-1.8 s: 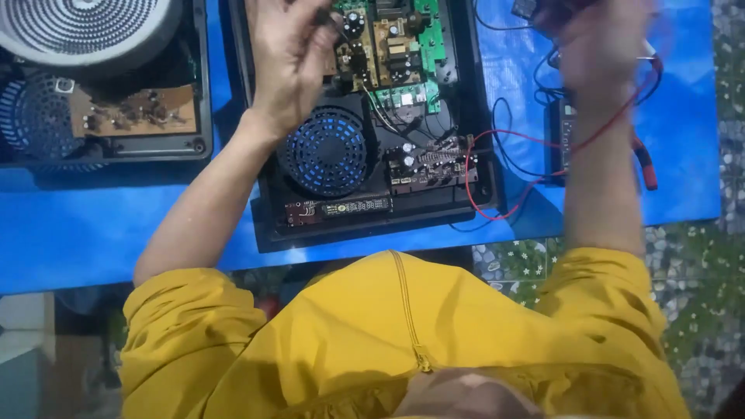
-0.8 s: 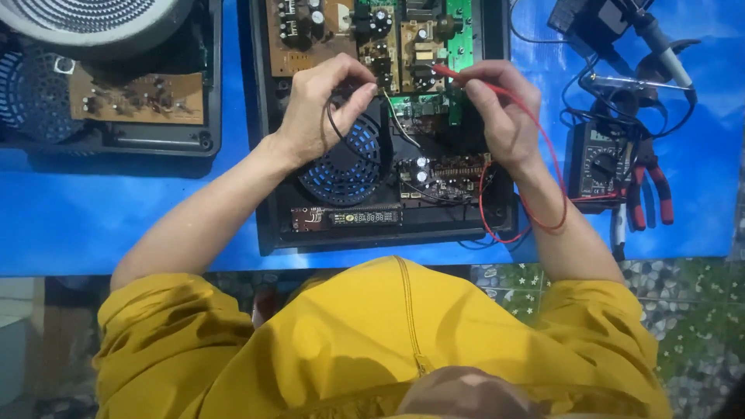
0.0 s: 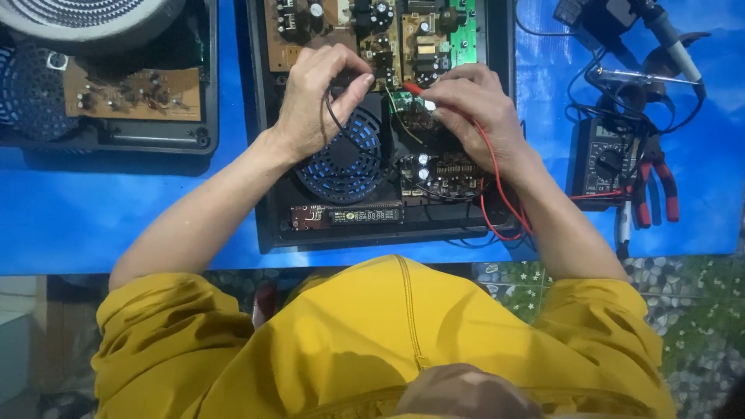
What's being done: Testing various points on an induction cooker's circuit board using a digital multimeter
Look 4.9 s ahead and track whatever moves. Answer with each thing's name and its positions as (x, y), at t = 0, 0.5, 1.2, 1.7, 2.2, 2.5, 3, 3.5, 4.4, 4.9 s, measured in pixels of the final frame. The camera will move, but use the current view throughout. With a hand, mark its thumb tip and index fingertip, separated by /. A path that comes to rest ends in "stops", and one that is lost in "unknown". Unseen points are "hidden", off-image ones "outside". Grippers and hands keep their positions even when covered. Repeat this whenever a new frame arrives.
red multimeter probe: (426, 94) (458, 91) (456, 92) (441, 89) (424, 95) (422, 93) (421, 90) (430, 86) (430, 89) (471, 90)
right hand: (432, 112)/(424, 97) (471, 95)/(457, 92) (465, 93)/(452, 91) (444, 96)/(435, 90) (430, 107)/(423, 93) (426, 107)/(420, 92) (431, 101)/(421, 92) (433, 98)/(424, 85) (436, 99)/(426, 89) (476, 88)/(471, 90)

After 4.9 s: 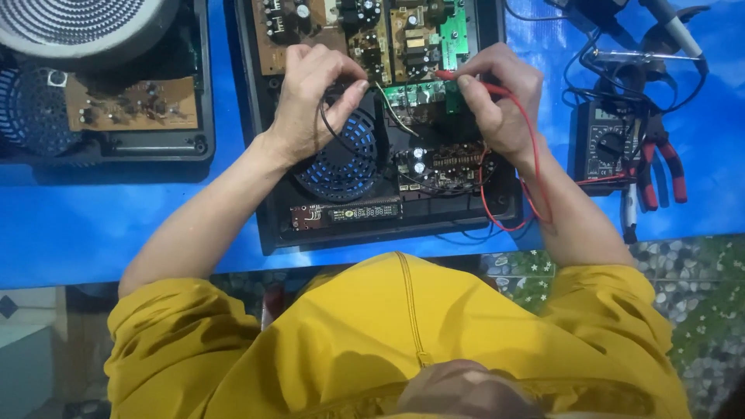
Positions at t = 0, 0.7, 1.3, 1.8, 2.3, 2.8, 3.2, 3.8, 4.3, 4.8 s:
red multimeter probe: (461, 79) (453, 73) (451, 75) (447, 79) (422, 92) stops
right hand: (465, 77)/(461, 80) (457, 75)/(450, 74) (453, 79)/(448, 73) (451, 83)/(445, 79) (419, 103)/(412, 88) stops

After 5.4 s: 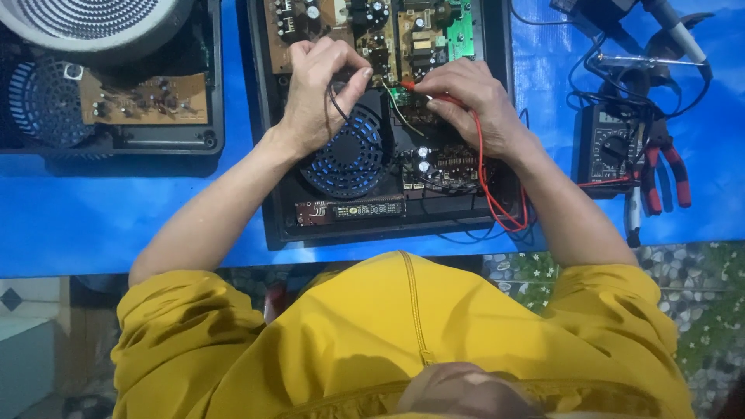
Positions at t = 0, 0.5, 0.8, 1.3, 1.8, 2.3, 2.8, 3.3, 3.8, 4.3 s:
red multimeter probe: (425, 91) (426, 89) (460, 76) (463, 76) (461, 49) (460, 55) (452, 79) (448, 78) (448, 83) (458, 87)
black multimeter probe: (347, 72) (342, 64) (343, 69) (349, 73) (381, 45) (375, 49) (336, 37) (339, 33) (345, 40) (369, 72)
left hand: (368, 73)/(364, 77) (361, 66)/(358, 71) (363, 69)/(361, 73) (367, 73)/(365, 78) (392, 49)/(393, 41) (391, 54)/(392, 44) (367, 28)/(358, 41) (361, 31)/(350, 39) (369, 35)/(361, 44) (392, 70)/(386, 73)
right hand: (426, 104)/(417, 90) (429, 101)/(420, 85) (469, 80)/(455, 76) (472, 75)/(464, 78) (471, 52)/(458, 44) (468, 59)/(457, 53) (454, 81)/(448, 79) (452, 81)/(444, 79) (454, 85)/(444, 83) (468, 87)/(461, 89)

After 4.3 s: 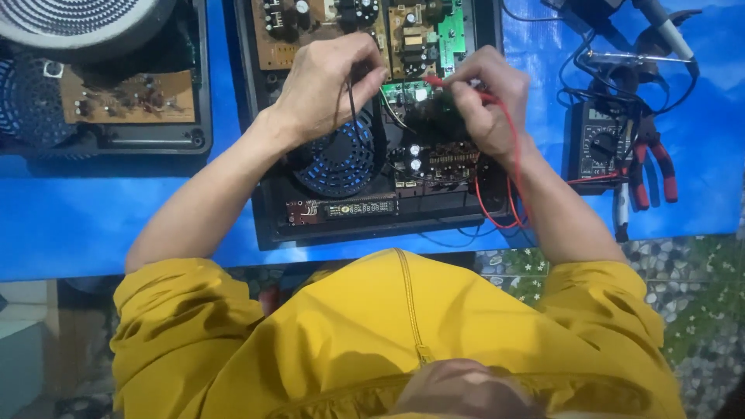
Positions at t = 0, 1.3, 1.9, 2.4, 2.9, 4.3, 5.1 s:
red multimeter probe: (449, 85) (460, 70) (453, 68) (444, 69) (474, 66) (469, 59) (467, 58)
left hand: (383, 68)/(376, 71) (386, 69)/(378, 71) (388, 71)/(391, 62) (395, 78)/(393, 64) (393, 76)/(392, 63) (388, 66)/(389, 62) (391, 67)/(391, 62)
right hand: (460, 85)/(452, 87) (463, 69)/(460, 68) (456, 71)/(452, 69) (445, 74)/(442, 71) (477, 60)/(470, 68) (463, 60)/(460, 56) (461, 63)/(461, 57)

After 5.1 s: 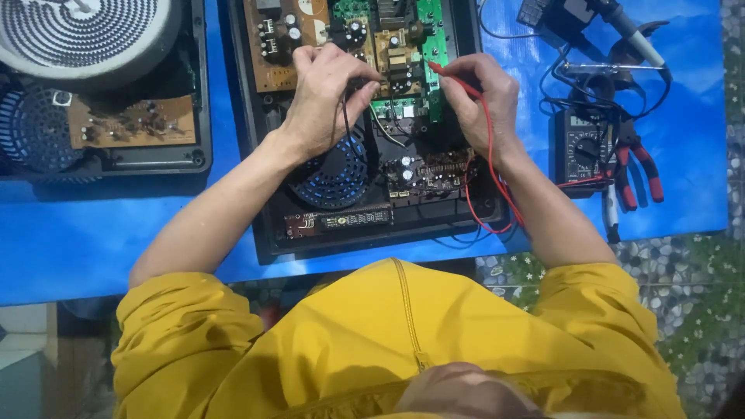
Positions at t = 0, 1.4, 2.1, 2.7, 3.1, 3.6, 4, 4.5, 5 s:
red multimeter probe: (449, 74) (447, 75) (438, 90) (439, 84) (441, 81) (431, 83) (439, 79) (445, 76) (449, 72)
black multimeter probe: (359, 81) (329, 56) (363, 93) stops
left hand: (378, 86)/(378, 81) (350, 55)/(350, 56) (385, 98)/(384, 88) stops
right hand: (444, 79)/(443, 74) (449, 75)/(445, 75) (443, 85)/(441, 89) (439, 86)/(437, 85) (441, 83)/(439, 84) (431, 86)/(428, 82) (443, 80)/(438, 79) (444, 78)/(439, 77) (448, 72)/(443, 69)

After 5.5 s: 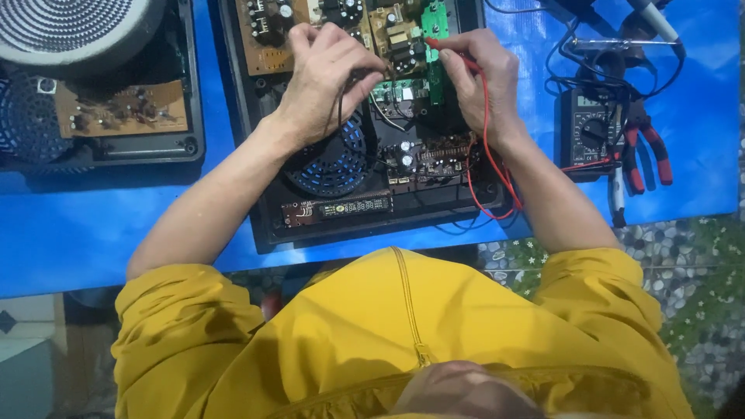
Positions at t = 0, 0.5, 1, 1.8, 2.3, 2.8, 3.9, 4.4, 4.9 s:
red multimeter probe: (446, 50) (441, 58) (454, 62) (450, 60) (465, 38) (462, 41) (457, 54) (459, 55) (446, 64)
black multimeter probe: (361, 73) (353, 60) (349, 58) (350, 60) (345, 53) stops
left hand: (385, 77)/(383, 68) (374, 60)/(372, 56) (373, 61)/(370, 57) (375, 64)/(374, 56) (369, 53)/(369, 49) (368, 53)/(366, 48) (368, 53)/(366, 49) (368, 54)/(366, 49) (371, 59)/(368, 57)
right hand: (443, 51)/(437, 45) (442, 57)/(438, 57) (454, 56)/(450, 61) (452, 55)/(445, 60) (463, 45)/(462, 37) (463, 40)/(452, 40) (459, 52)/(454, 55) (462, 51)/(458, 57) (446, 65)/(442, 63)

